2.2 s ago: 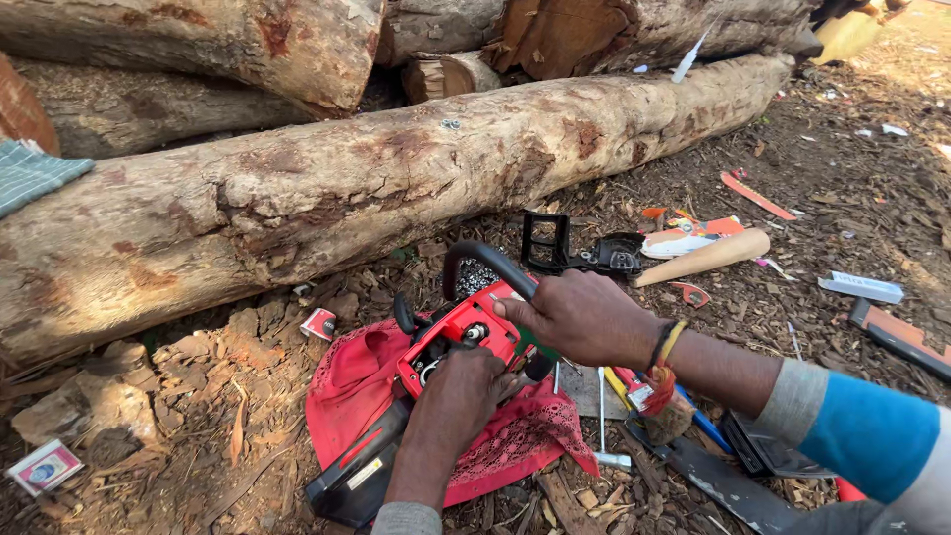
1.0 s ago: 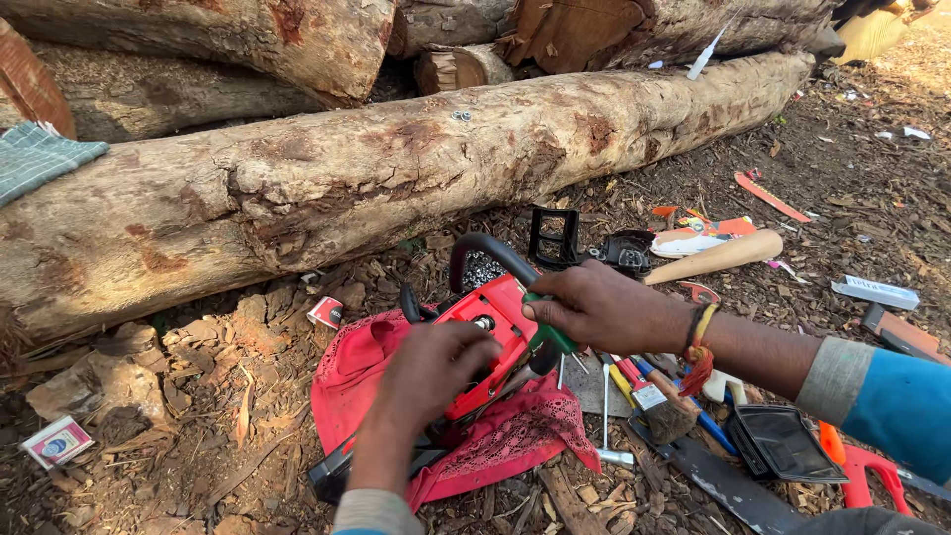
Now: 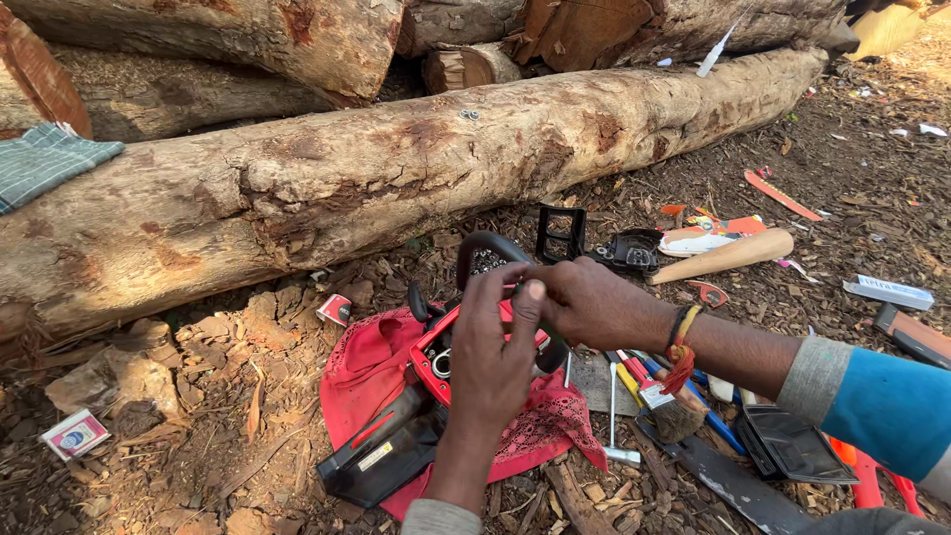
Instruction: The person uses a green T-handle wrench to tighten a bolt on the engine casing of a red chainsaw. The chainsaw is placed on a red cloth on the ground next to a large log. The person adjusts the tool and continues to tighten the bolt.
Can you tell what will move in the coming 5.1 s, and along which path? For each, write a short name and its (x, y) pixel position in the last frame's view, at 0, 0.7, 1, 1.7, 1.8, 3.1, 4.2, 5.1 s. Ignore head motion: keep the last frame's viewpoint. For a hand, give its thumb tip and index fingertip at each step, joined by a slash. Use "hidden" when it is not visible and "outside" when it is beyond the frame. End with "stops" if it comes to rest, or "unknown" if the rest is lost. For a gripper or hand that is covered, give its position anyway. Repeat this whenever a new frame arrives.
green T-handle wrench: (547, 324) (539, 318) (539, 316) (532, 317) (531, 317) (542, 327) (527, 316) (527, 327)
left hand: (535, 291)/(522, 272) outside (157, 317)/(166, 311) (746, 177)/(715, 179) (786, 182)/(745, 182) (534, 356)/(526, 349) (529, 365)/(525, 357) (524, 367)/(521, 360)
right hand: (520, 299)/(531, 296) (523, 300)/(533, 301) (521, 299)/(529, 299) (517, 297)/(524, 300) (517, 298)/(520, 299) (579, 357)/(528, 305) (514, 328)/(568, 332) (537, 350)/(576, 313)

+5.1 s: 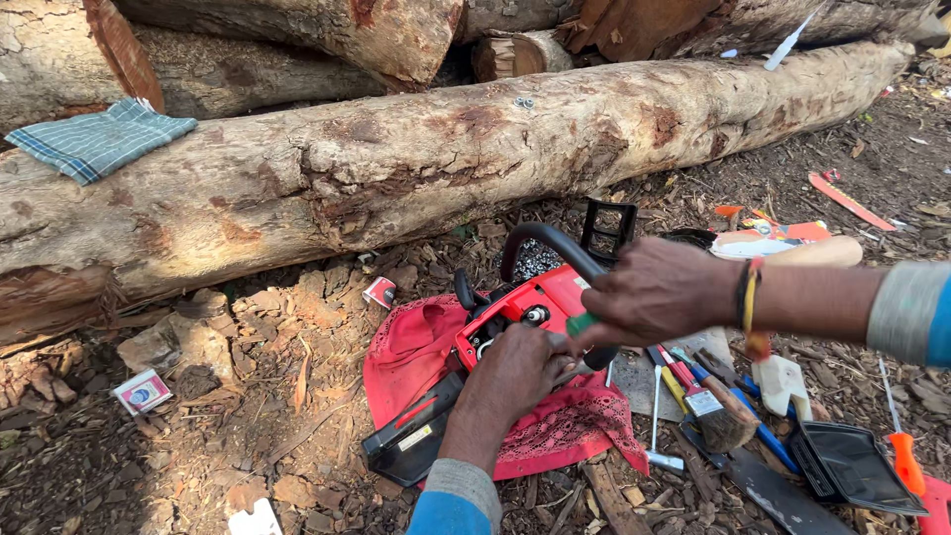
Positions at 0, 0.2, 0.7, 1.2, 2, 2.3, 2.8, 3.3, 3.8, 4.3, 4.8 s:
green T-handle wrench: (581, 324) (601, 334) (603, 337) (587, 324) (598, 331) (592, 337) (597, 335) (599, 330) (598, 341) (595, 333) (592, 335)
left hand: (573, 365)/(569, 357) (568, 364)/(566, 361) (570, 366)/(567, 359) (564, 368)/(559, 365) (562, 364)/(566, 359) (560, 367)/(553, 367) (558, 366)/(557, 366) (556, 368)/(552, 367) (559, 371)/(555, 366) (555, 374)/(558, 367) (552, 378)/(558, 370)
right hand: (591, 348)/(634, 313) (567, 300)/(623, 353) (633, 353)/(586, 311) (570, 315)/(605, 313) (631, 354)/(589, 298) (565, 309)/(603, 345) (644, 357)/(576, 318) (566, 305)/(625, 339) (623, 367)/(616, 307) (594, 336)/(558, 288) (564, 317)/(623, 331)

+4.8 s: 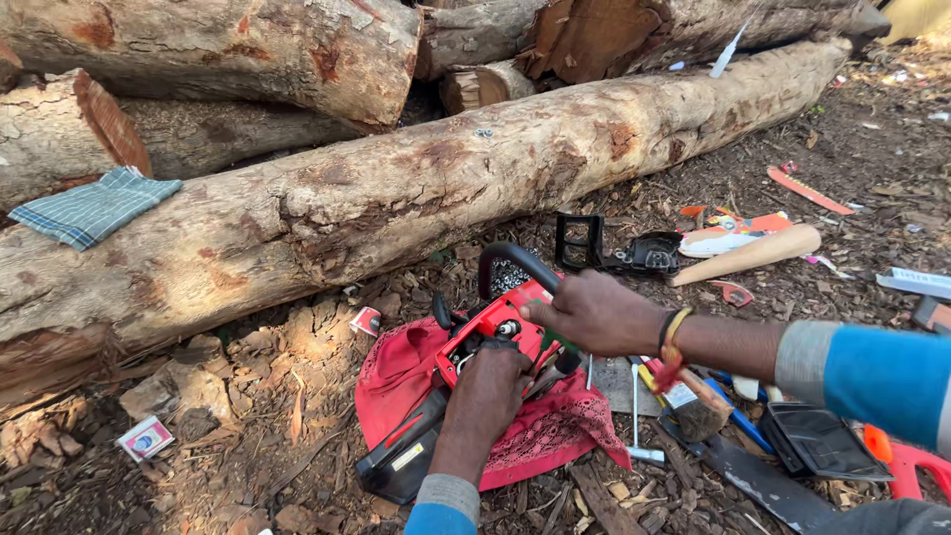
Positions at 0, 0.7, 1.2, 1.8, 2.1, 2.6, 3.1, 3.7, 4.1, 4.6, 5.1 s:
green T-handle wrench: (553, 336) (553, 347) (555, 337) (555, 334) (550, 328) (551, 342) (553, 333) (527, 321) (548, 330) stops
right hand: (525, 322)/(581, 330) (566, 359)/(566, 319) (588, 338)/(513, 317) (531, 310)/(584, 343) (577, 336)/(516, 318) (523, 317)/(580, 339) (601, 346)/(526, 315) (526, 339)/(563, 311) (554, 328)/(532, 301) (583, 363)/(544, 316) (532, 316)/(548, 314)

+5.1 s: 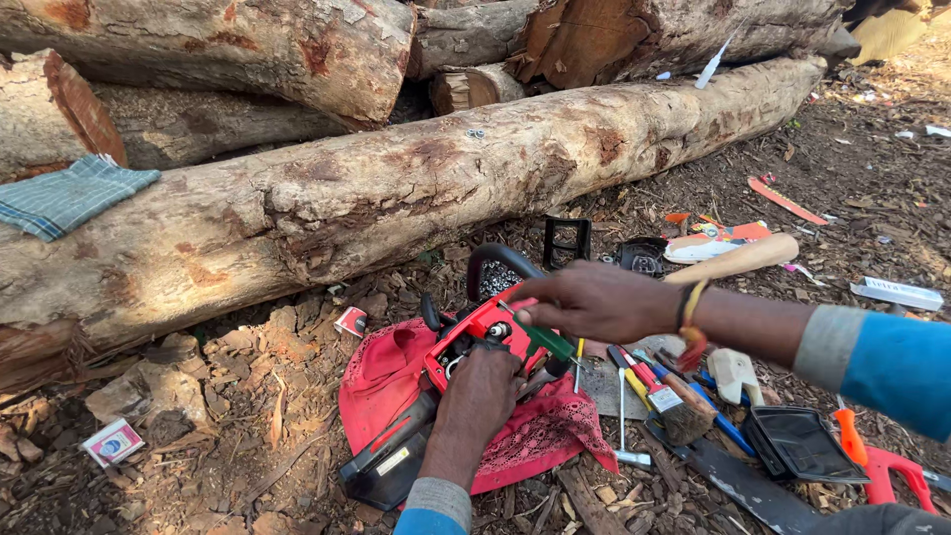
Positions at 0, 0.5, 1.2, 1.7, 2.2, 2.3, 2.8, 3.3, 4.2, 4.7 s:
left hand: (522, 381)/(518, 377) (522, 378)/(515, 378) (524, 381)/(516, 377) (539, 368)/(513, 377) (538, 370)/(517, 373) (536, 368)/(517, 375) (531, 367)/(516, 374) (529, 370)/(517, 374) stops
right hand: (527, 319)/(541, 318) (573, 345)/(546, 314) (515, 335)/(487, 288) (503, 308)/(473, 279) (520, 301)/(508, 289) (542, 337)/(519, 300) (559, 355)/(530, 307) (520, 345)/(570, 334) (501, 339)/(458, 295) (518, 312)/(547, 235)

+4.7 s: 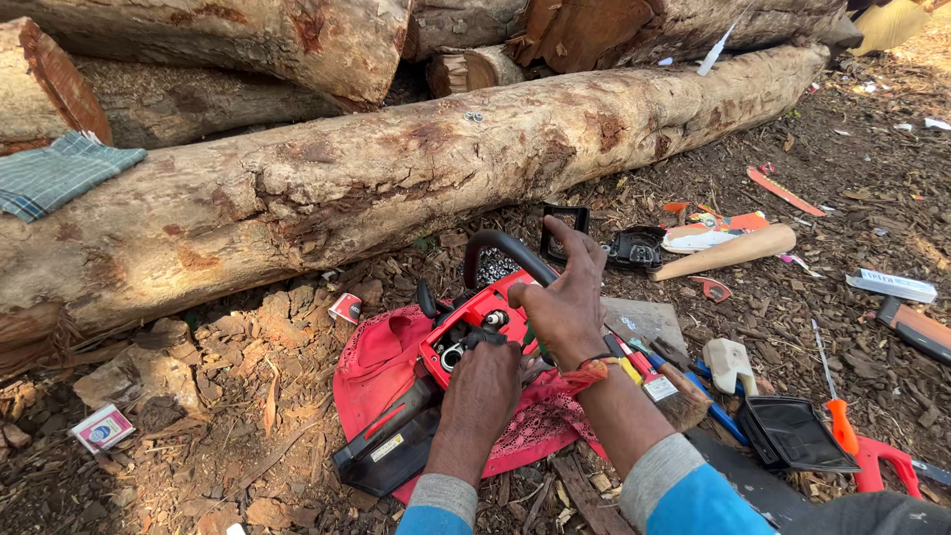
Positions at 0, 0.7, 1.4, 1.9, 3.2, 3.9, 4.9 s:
green T-handle wrench: (530, 334) (541, 321) (543, 343) (525, 333) (528, 318) (524, 319) (511, 309)
right hand: (516, 301)/(547, 223) (579, 336)/(511, 304) (533, 344)/(531, 329) (516, 325)/(533, 324) (504, 344)/(510, 324) (501, 336)/(514, 320) (486, 309)/(527, 327)

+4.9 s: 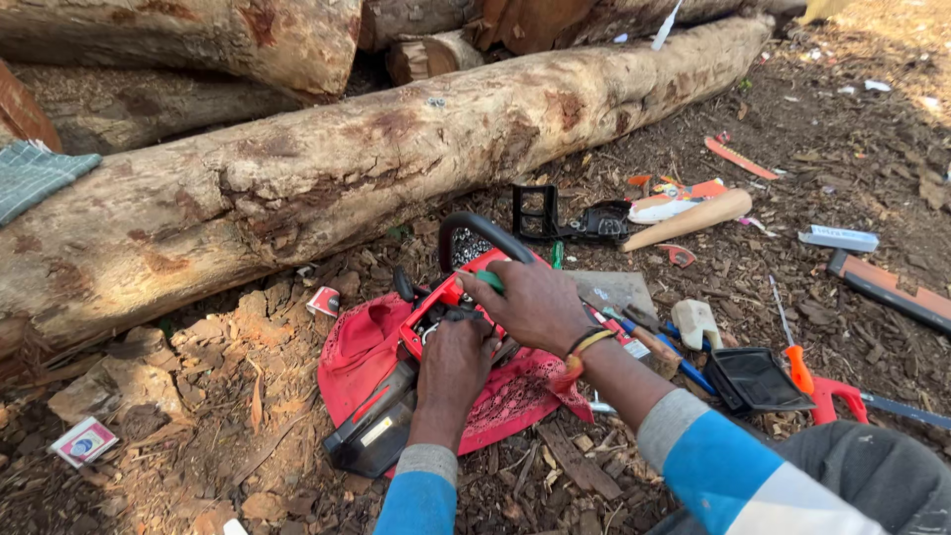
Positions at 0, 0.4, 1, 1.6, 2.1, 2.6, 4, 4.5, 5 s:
green T-handle wrench: (487, 281) (603, 223) (588, 339) (562, 379) (559, 381) stops
red chainsaw: (444, 339) (451, 332) (456, 324) stops
black spark plug cap: (461, 315) (469, 314) (472, 308) (467, 288) (473, 285) (472, 286) (473, 287) (471, 294) (471, 286)
left hand: (496, 341)/(490, 339) (465, 318)/(464, 310) (475, 320)/(467, 294) (472, 294)/(453, 286) (479, 293)/(463, 282) (469, 294)/(459, 277) (481, 301)/(464, 285) (438, 300)/(413, 313) (475, 290)/(459, 280)
right hand: (463, 282)/(504, 297) (580, 229)/(600, 257) (577, 347)/(577, 336) (560, 389)/(555, 373) (556, 393)/(550, 376) (557, 401)/(547, 379) (559, 393)/(547, 363) (558, 387)/(547, 363) (557, 394)/(544, 364)

